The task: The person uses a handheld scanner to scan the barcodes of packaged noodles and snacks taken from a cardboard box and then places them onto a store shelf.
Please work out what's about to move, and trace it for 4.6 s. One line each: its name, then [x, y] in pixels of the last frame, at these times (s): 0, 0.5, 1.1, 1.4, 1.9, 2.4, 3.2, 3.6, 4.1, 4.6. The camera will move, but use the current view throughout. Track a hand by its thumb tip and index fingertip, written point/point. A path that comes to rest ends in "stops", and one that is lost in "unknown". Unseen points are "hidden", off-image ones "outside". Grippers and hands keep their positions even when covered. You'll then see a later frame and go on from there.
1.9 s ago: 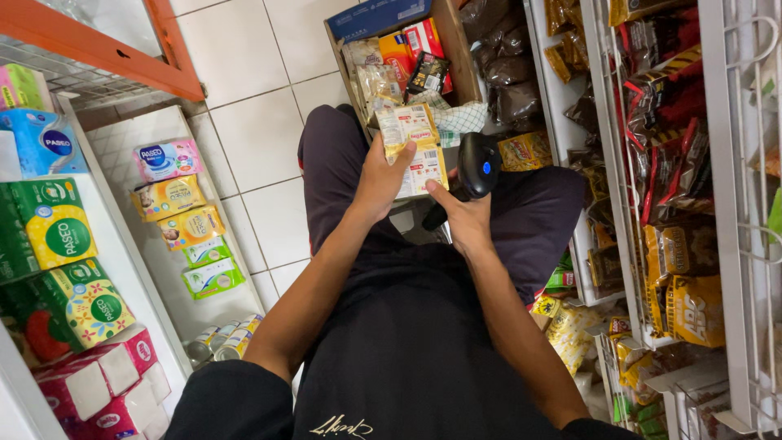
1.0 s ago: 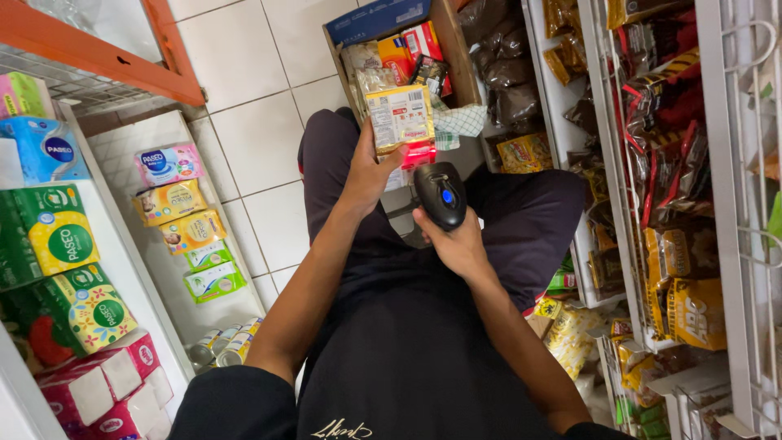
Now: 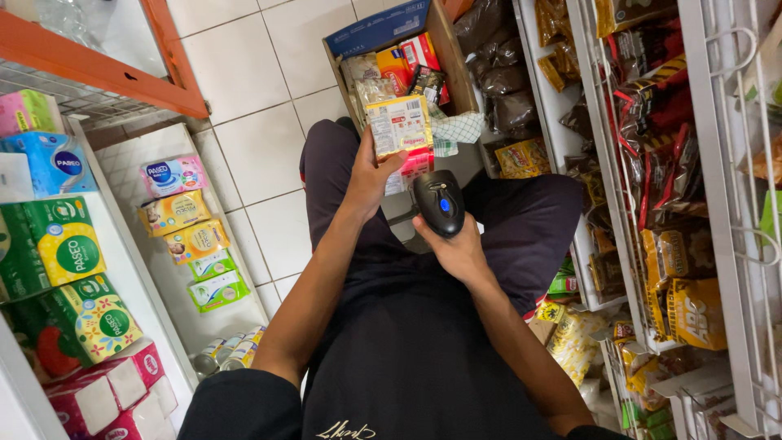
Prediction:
black handheld barcode scanner: [439, 203] [442, 203] [447, 199] [448, 198] [444, 197] [442, 199] [477, 167] [461, 182] [481, 162] [447, 195]
strip of yellow and white sachets: [401, 138] [404, 139] [410, 140] [415, 145] [413, 148] [410, 151] [428, 182] [408, 176] [427, 188] [397, 133]
left hand: [405, 155]/[389, 117] [401, 145]/[393, 117] [410, 158]/[401, 122] [414, 167]/[408, 130] [411, 169]/[409, 139] [405, 170]/[406, 143] [414, 190]/[417, 171] [391, 158]/[402, 148] [425, 173]/[414, 154] [397, 138]/[377, 124]
right hand: [415, 222]/[421, 219] [418, 221]/[424, 223] [421, 218]/[429, 220] [420, 215]/[428, 218] [417, 215]/[424, 219] [414, 217]/[422, 221] [443, 184]/[452, 164] [426, 205]/[437, 191] [443, 172]/[453, 165] [418, 214]/[435, 192]

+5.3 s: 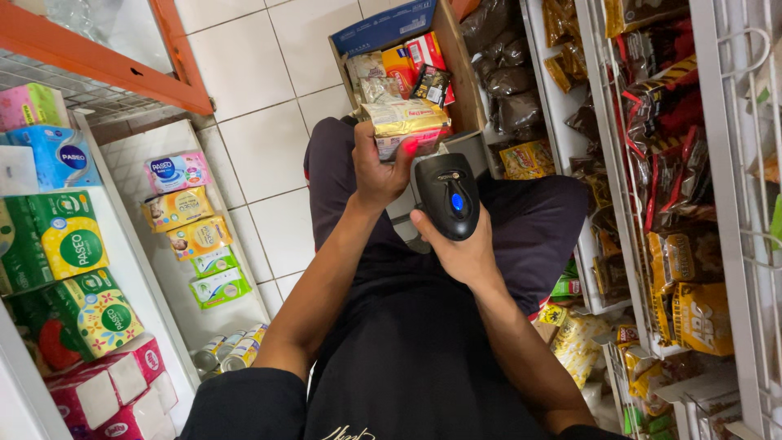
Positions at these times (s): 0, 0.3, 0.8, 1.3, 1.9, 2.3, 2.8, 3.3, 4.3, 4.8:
black handheld barcode scanner: [447, 196] [448, 196] [440, 202] [438, 208] [439, 209] [457, 197] [486, 166] [478, 161] [444, 172] [442, 138]
strip of yellow and white sachets: [407, 126] [406, 126] [403, 132] [402, 126] [396, 124] [409, 132] [430, 169] [403, 152] [403, 148] [382, 162]
left hand: [414, 141]/[390, 124] [405, 136]/[386, 123] [397, 121]/[381, 100] [407, 136]/[378, 91] [402, 133]/[372, 90] [399, 129]/[401, 120] [426, 208]/[418, 195] [402, 168]/[397, 161] [391, 177]/[384, 180] [346, 150]/[344, 159]
right hand: [414, 214]/[427, 209] [414, 214]/[426, 210] [412, 220]/[428, 208] [412, 226]/[429, 206] [412, 227]/[428, 210] [434, 207]/[432, 202] [459, 177]/[459, 164] [448, 173]/[455, 166] [428, 172]/[424, 172] [423, 141]/[417, 139]

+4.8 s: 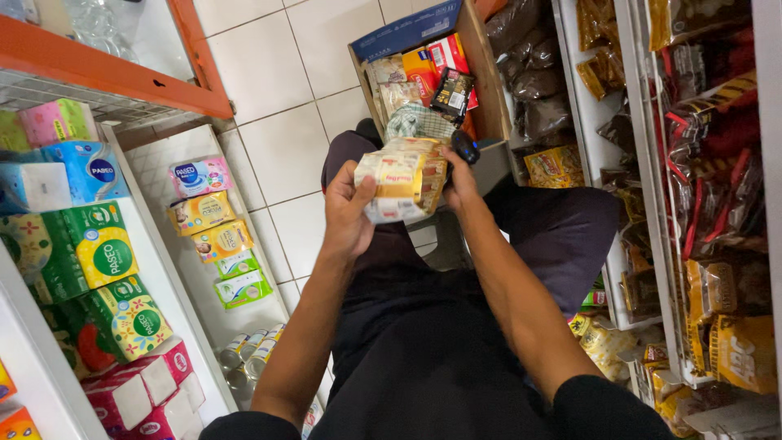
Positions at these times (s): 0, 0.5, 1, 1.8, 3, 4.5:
black handheld barcode scanner: [464, 148] [479, 148] [493, 179] [492, 188] [494, 190] [523, 204]
strip of yellow and white sachets: [402, 178] [398, 175] [423, 158] [433, 144] [441, 180] [453, 212]
left hand: [368, 178]/[365, 185] [312, 137]/[328, 126] [378, 107]/[368, 91] [438, 173]/[419, 130] [433, 164]/[437, 155] [439, 229]/[420, 184]
right hand: [444, 151]/[437, 148] [456, 175]/[458, 158] [478, 213]/[473, 191] [476, 187]/[470, 191] [455, 218]/[466, 192] [472, 231]/[486, 205]

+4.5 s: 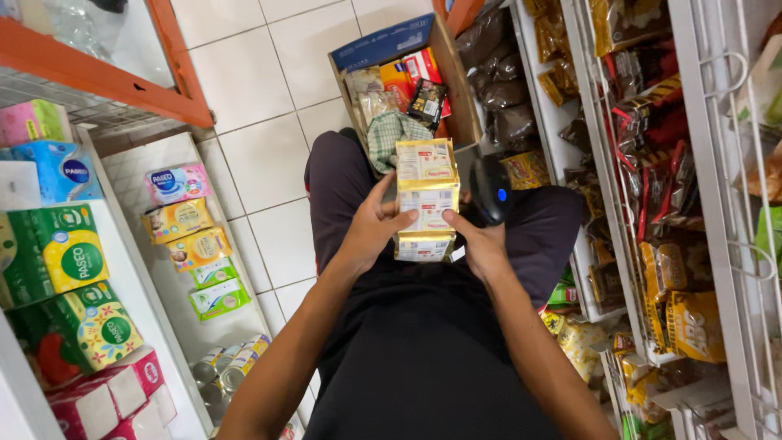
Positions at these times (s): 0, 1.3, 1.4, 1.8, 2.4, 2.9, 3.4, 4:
black handheld barcode scanner: [490, 191] [446, 222] [447, 221] [446, 223] [450, 210] [458, 209] [496, 186] [483, 186]
strip of yellow and white sachets: [426, 200] [402, 142] [401, 142] [400, 143] [416, 146] [413, 150] [444, 200] [427, 167]
left hand: [413, 214]/[396, 177] [401, 154]/[389, 138] [401, 154]/[391, 137] [397, 151]/[389, 133] [410, 167]/[405, 155] [409, 169]/[405, 155] [430, 228]/[432, 201] [425, 197]/[420, 163]
right hand: [445, 217]/[457, 194] [424, 241]/[430, 241] [425, 240]/[432, 242] [425, 242]/[432, 244] [423, 229]/[430, 230] [429, 224]/[433, 222] [468, 195]/[472, 185] [451, 201]/[461, 191]

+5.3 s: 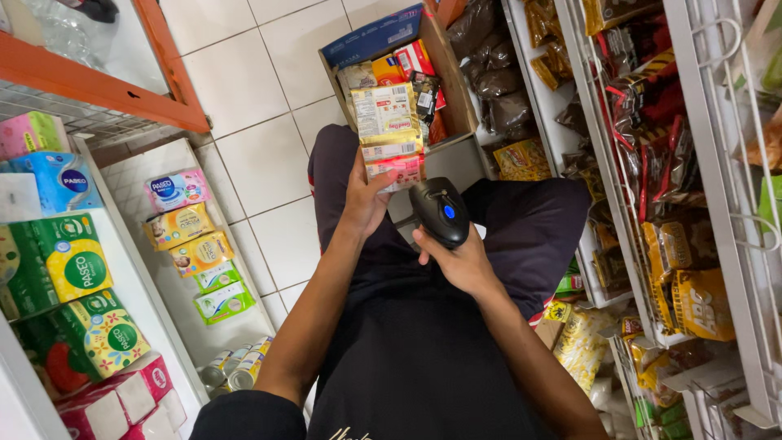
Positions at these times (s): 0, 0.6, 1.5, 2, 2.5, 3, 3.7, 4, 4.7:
black handheld barcode scanner: [440, 211] [455, 199] outside outside hidden hidden hidden hidden [636, 21]
strip of yellow and white sachets: [389, 134] [393, 126] outside outside hidden hidden hidden hidden hidden
left hand: [393, 172]/[383, 136] [402, 174]/[390, 138] [661, 194]/[763, 126] outside unknown
right hand: [414, 234]/[420, 233] [426, 217]/[427, 214] outside outside unknown

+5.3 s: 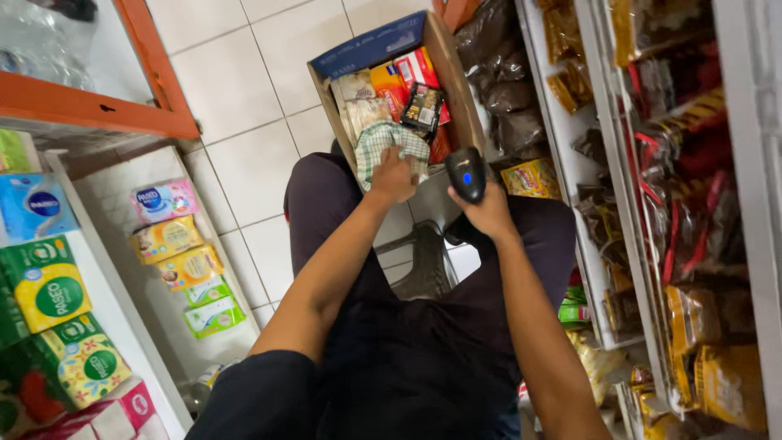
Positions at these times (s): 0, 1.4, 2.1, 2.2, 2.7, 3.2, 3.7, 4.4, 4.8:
black handheld barcode scanner: [467, 175] [463, 156] [484, 162] [460, 173] [465, 193] [475, 209] [475, 208] [472, 200] [446, 227]
strip of black sachets: [422, 108] [426, 85] [424, 152] [418, 177] [408, 231] [416, 239] [405, 227] [410, 201] [403, 182]
left hand: [417, 180]/[415, 161] [427, 135]/[399, 122] [413, 159]/[403, 156] [410, 159]/[405, 158] [414, 197]/[422, 194] [419, 213]/[421, 209] [414, 208]/[413, 204] [410, 189]/[404, 191] [390, 176]/[406, 170]
right hand: [450, 190]/[460, 175] [446, 170]/[456, 167] [460, 168]/[459, 162] [441, 186]/[440, 179] [436, 208]/[443, 195] [437, 227]/[449, 217] [440, 225]/[451, 217] [438, 206]/[449, 204] [416, 232]/[418, 232]

